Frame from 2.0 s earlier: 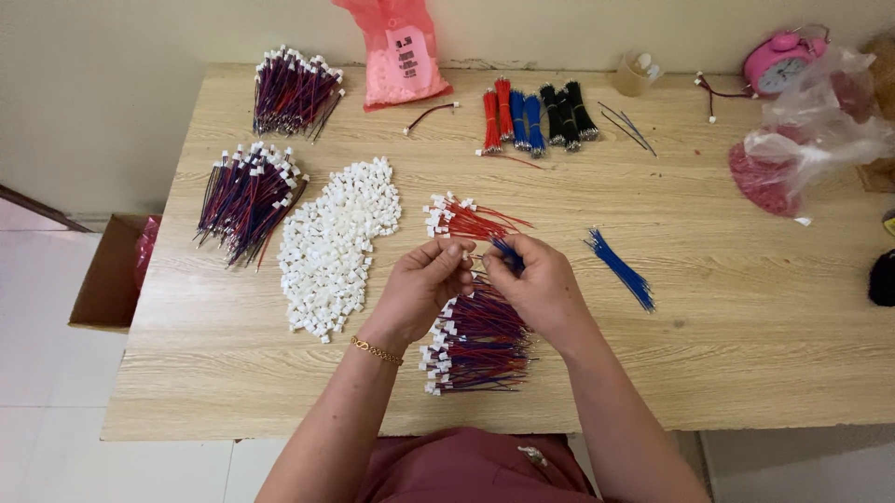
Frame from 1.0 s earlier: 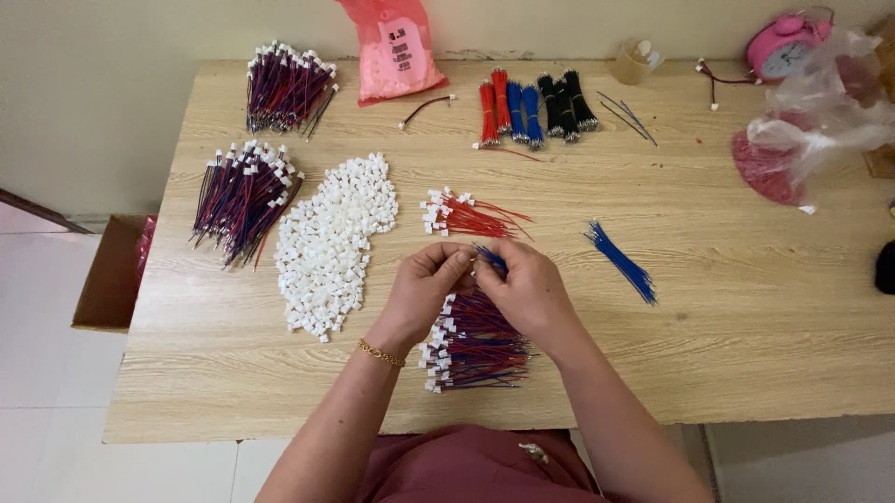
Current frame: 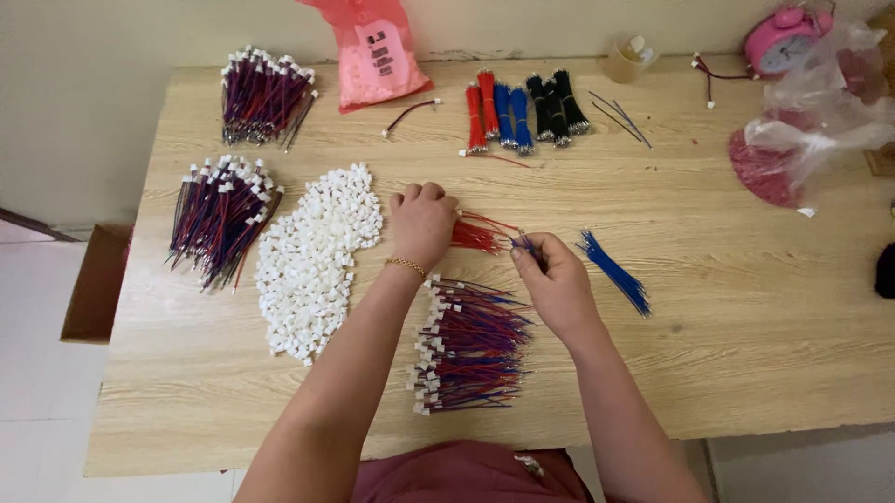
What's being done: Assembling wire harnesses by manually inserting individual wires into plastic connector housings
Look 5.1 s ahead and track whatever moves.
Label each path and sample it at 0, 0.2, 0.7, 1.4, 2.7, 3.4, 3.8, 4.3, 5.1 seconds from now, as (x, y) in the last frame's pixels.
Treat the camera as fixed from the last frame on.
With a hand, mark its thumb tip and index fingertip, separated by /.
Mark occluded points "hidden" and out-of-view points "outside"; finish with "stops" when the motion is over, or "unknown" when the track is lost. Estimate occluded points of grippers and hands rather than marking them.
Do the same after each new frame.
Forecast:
small bunch of blue wires: (533, 251) (532, 249) (519, 263) (495, 285) (481, 284) (476, 282) (489, 265) (535, 240) (502, 265)
red wire with white connector: hidden (459, 220) (455, 230) (463, 280) (457, 282) (459, 283) (457, 284) hidden hidden
left hand: (454, 213)/(453, 210) (452, 209)/(452, 209) (447, 235)/(447, 226) (459, 285)/(460, 273) (449, 284)/(456, 266) (454, 282)/(460, 269) (452, 287)/(455, 277) (466, 220)/(462, 215) (458, 265)/(458, 250)
right hand: (517, 251)/(516, 245) (515, 249)/(513, 243) (500, 260)/(497, 257) (473, 290)/(475, 282) (465, 288)/(476, 283) (464, 290)/(475, 283) (478, 277)/(482, 282) (527, 243)/(522, 241) (486, 266)/(487, 262)

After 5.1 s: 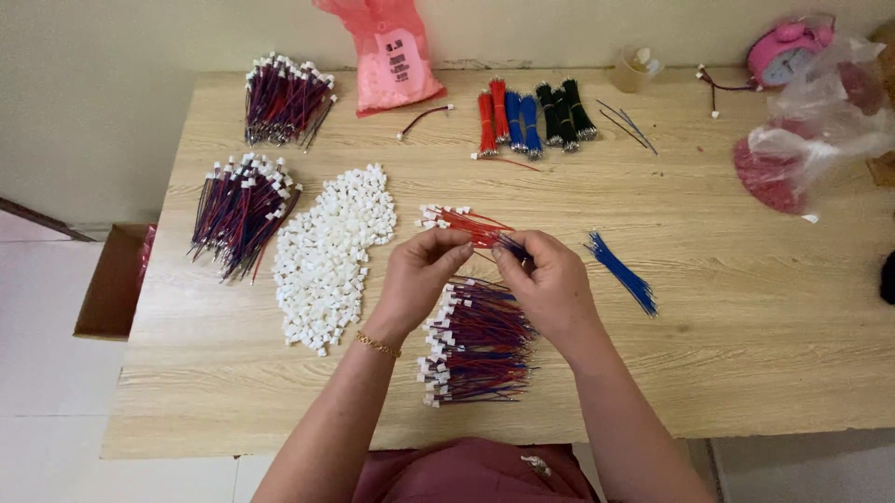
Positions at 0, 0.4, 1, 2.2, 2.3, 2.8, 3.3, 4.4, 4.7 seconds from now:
small bunch of blue wires: (515, 250) (501, 265) (493, 266) (531, 232) (530, 233) (503, 257) (508, 262) (494, 264) (503, 256)
red wire with white connector: hidden hidden hidden (489, 215) (489, 210) (478, 245) (476, 257) (477, 261) (469, 270)
left hand: (472, 253)/(471, 238) (462, 258)/(462, 247) (462, 263)/(463, 251) (468, 210)/(465, 205) (471, 211)/(465, 204) (470, 252)/(472, 239) (463, 257)/(472, 247) (466, 263)/(475, 251) (462, 269)/(469, 259)
right hand: (499, 250)/(500, 247) (486, 267)/(489, 264) (477, 270)/(486, 268) (528, 233)/(524, 234) (526, 234)/(522, 235) (494, 256)/(491, 254) (487, 265)/(488, 262) (478, 267)/(485, 267) (486, 266)/(483, 264)

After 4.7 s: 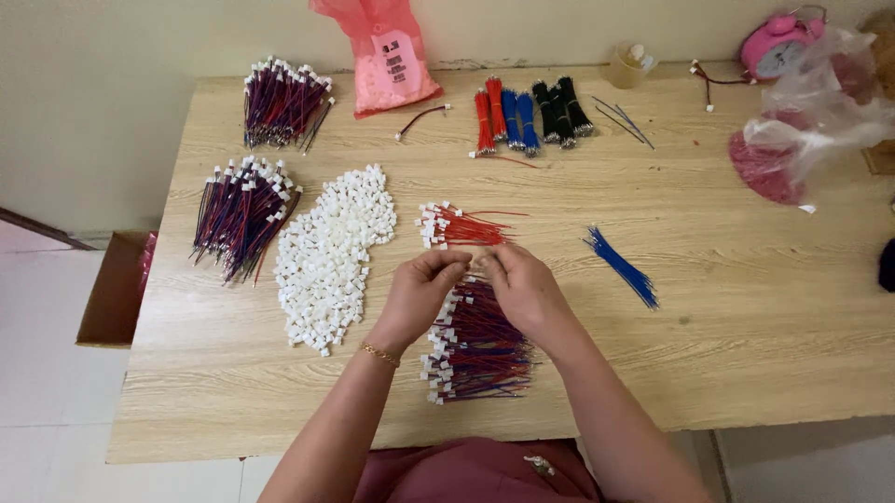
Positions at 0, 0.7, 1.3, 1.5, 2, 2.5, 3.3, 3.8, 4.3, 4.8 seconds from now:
small bunch of blue wires: (505, 251) (522, 236) (501, 252) (499, 259) (506, 259) (503, 263) (493, 262) (480, 262) (510, 234) (515, 238)
red wire with white connector: hidden hidden (481, 239) (479, 248) (478, 254) (469, 259) stops
left hand: (464, 265)/(470, 255) (463, 209)/(458, 210) (472, 234)/(477, 227) (469, 244)/(473, 237) (465, 252)/(473, 248) (455, 255)/(466, 243) (459, 262)/(467, 251) (453, 246)/(455, 236) (455, 204)/(455, 208) (458, 209)/(460, 201)
right hand: (488, 261)/(484, 260) (512, 233)/(506, 239) (494, 253)/(489, 250) (489, 263)/(486, 260) (488, 260)/(490, 254) (487, 265)/(490, 261) (480, 266)/(486, 266) (480, 269)/(482, 271) (505, 240)/(508, 240) (498, 235)/(497, 230)

